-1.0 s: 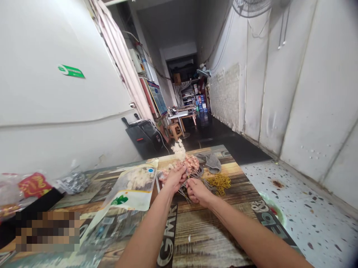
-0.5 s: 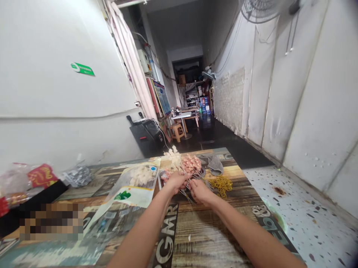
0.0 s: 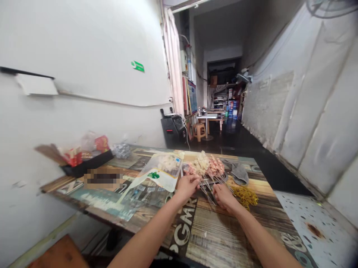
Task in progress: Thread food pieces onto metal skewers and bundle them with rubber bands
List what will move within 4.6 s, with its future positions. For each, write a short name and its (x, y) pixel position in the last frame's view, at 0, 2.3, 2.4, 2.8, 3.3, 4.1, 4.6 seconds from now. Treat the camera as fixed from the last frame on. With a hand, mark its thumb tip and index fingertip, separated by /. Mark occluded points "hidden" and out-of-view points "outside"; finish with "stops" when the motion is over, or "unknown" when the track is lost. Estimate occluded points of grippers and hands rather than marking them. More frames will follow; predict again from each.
clear plastic food bag with green logo: (159, 173) (159, 168) (156, 171) (154, 172) (153, 175) (154, 174) (156, 174)
left hand: (200, 180)/(201, 185) (155, 175)/(158, 177) unknown

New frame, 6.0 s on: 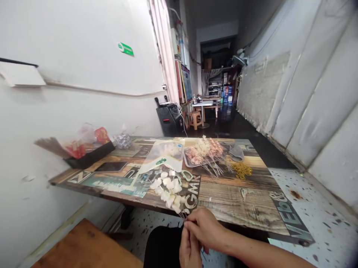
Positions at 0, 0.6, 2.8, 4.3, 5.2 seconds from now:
bunch of metal skewers with white food pieces: (169, 191) (211, 152) (213, 176) (214, 192) (203, 180)
right hand: (189, 221)/(193, 235) (214, 177)/(213, 185) (220, 167)/(226, 174) (243, 153)/(235, 163) (248, 180)/(246, 181)

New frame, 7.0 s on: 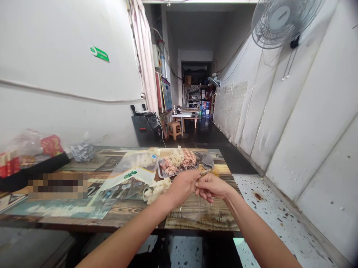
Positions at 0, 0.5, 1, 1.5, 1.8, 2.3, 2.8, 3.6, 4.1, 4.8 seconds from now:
bunch of metal skewers with white food pieces: (158, 191) (153, 191) (149, 187) (150, 189) (160, 186) (162, 184) (167, 180) (165, 179) (158, 189) (159, 183)
yellow rubber band: (196, 183) (202, 174) (202, 175) (203, 174) (203, 173) (204, 173) (192, 170) hidden hidden hidden
left hand: (197, 178)/(198, 187) (196, 177)/(194, 185) (194, 177)/(190, 185) (195, 178)/(191, 187) (197, 176)/(190, 187) (197, 176)/(188, 186) (193, 169)/(186, 178) (187, 164)/(184, 171) (186, 167)/(188, 164) (178, 163)/(181, 161)
right hand: (195, 184)/(197, 194) (204, 183)/(210, 171) (203, 185)/(208, 172) (200, 183)/(206, 172) (196, 181)/(201, 168) (195, 180)/(201, 166) (193, 178)/(194, 184) (229, 158)/(201, 157) (193, 187)/(194, 187) (194, 170)/(191, 179)

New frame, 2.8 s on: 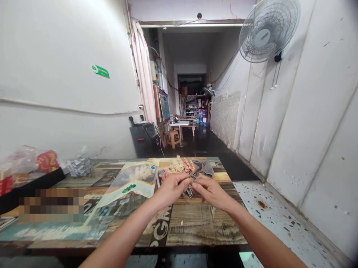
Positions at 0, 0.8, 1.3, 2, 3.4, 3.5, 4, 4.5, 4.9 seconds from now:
bunch of metal skewers with white food pieces: (168, 191) (164, 190) (156, 201) (156, 195) (137, 183) (136, 184) (145, 180) (156, 191) (169, 165)
left hand: (192, 179)/(186, 189) (187, 174)/(184, 181) (185, 178)/(188, 174) (178, 173)/(181, 172) (185, 176)/(191, 175) (184, 176)/(190, 174) (193, 197)/(196, 200) (194, 216)/(189, 224) (178, 197)/(190, 188)
right hand: (193, 188)/(195, 194) (227, 166)/(200, 166) (193, 197)/(195, 198) (194, 180)/(191, 189) (188, 196)/(181, 193) (188, 206)/(179, 194) (200, 202)/(199, 207) (198, 219)/(204, 229) (188, 188)/(191, 197)

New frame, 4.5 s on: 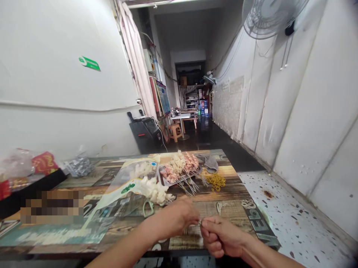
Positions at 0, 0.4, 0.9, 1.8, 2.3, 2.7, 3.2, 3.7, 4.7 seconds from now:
clear plastic food bag with green logo: (130, 186) (130, 186) (130, 186) (121, 181) (127, 177) (127, 177) (127, 186) stops
bunch of metal skewers with white food pieces: (155, 191) (169, 162) (172, 165) (173, 162) stops
bunch of metal skewers with white food pieces: hidden hidden hidden hidden hidden (127, 179) (122, 185) (121, 204) (124, 203)
left hand: (198, 219)/(192, 228) (178, 199)/(191, 188) (145, 239)/(152, 227) (135, 191)/(132, 196) unknown
right hand: (202, 223)/(209, 234) (189, 187)/(193, 196) (186, 184)/(190, 189) (137, 182)/(136, 181) (139, 181)/(140, 180) (139, 179)/(141, 179) (127, 207)/(125, 212) (127, 216)/(131, 217) (125, 215)/(129, 220)

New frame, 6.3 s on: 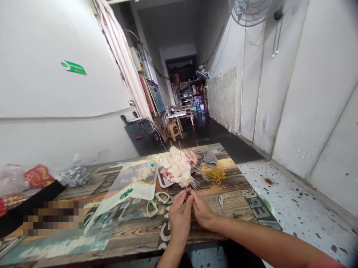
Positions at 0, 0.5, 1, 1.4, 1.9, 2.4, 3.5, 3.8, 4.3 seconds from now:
bunch of metal skewers with white food pieces: (178, 167) (182, 166) (169, 171) (163, 188) (166, 200) (173, 163) (190, 166) (195, 169) (193, 169)
left hand: (192, 198)/(190, 191) (192, 196)/(192, 191) (191, 189)/(194, 196) (201, 205)/(204, 192) (201, 215)/(212, 202) (204, 201)/(212, 190) (194, 190)/(197, 189) (197, 192)/(200, 190) (197, 192)/(200, 190)
right hand: (190, 198)/(182, 194) (190, 197)/(183, 201) (191, 196)/(196, 202) (194, 212)/(201, 208) (204, 220)/(212, 221) (211, 194)/(214, 205) (206, 152)/(203, 152) (198, 148)/(202, 155) (201, 151)/(202, 159)

